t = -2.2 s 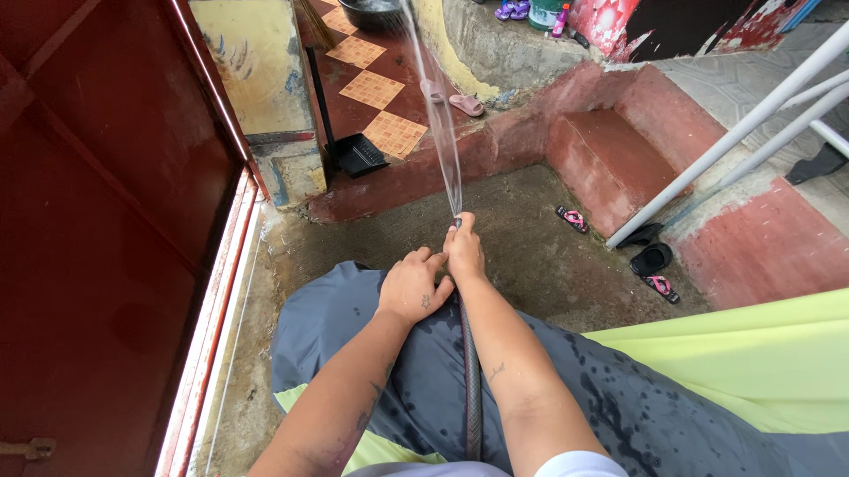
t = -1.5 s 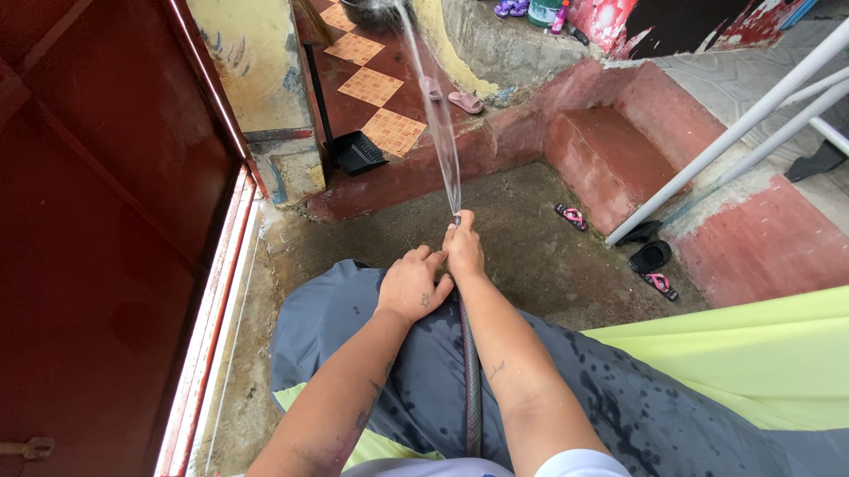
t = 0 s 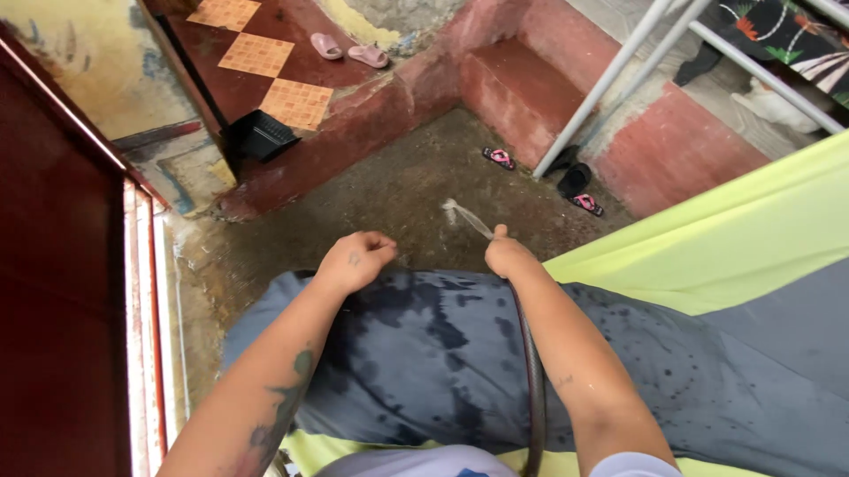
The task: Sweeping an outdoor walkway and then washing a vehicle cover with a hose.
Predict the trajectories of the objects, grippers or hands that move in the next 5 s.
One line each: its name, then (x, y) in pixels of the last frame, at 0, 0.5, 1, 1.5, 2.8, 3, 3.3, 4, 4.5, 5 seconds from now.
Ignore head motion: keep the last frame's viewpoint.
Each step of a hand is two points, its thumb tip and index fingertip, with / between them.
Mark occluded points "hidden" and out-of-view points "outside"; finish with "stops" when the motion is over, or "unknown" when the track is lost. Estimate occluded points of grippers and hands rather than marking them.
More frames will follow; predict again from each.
dark garden hose: (535, 364) (431, 364) (434, 423) (433, 301) (372, 265) (366, 259) (363, 249) (360, 257) (361, 253) (363, 261)
left hand: (391, 252)/(390, 247) (424, 301)/(438, 304) (435, 393)/(457, 408) (393, 336)/(403, 375) (333, 226)/(305, 256) (329, 226)/(304, 255) (327, 229)/(306, 258) stops
right hand: (499, 254)/(504, 235) (413, 200)/(428, 178) (454, 175)/(469, 157) (466, 205)/(478, 201) (476, 244)/(498, 256) (465, 241)/(481, 253) (464, 223)/(475, 235) (447, 242)/(460, 250) (450, 237)/(463, 247) (446, 247)/(459, 255)

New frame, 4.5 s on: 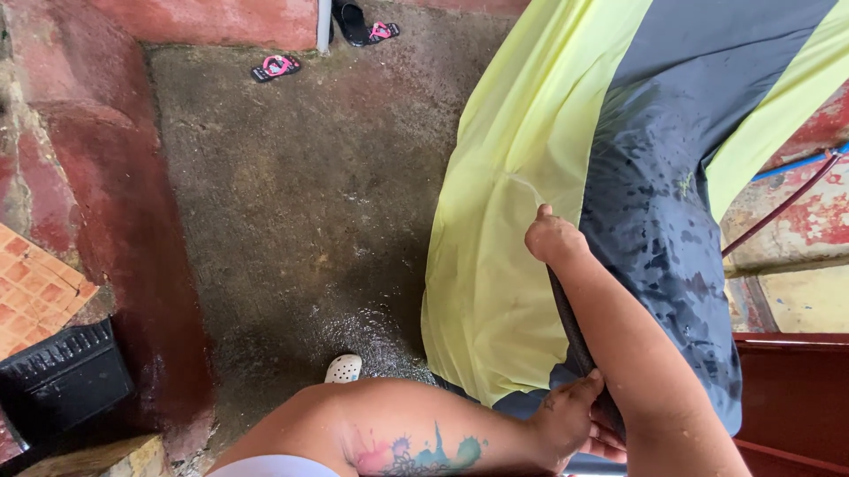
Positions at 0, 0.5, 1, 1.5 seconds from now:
dark garden hose: (572, 331) (565, 331) (548, 337) (551, 336)
right hand: (543, 226)/(547, 217) (530, 232)/(534, 223) (513, 256)/(516, 244) (519, 258)/(525, 243)

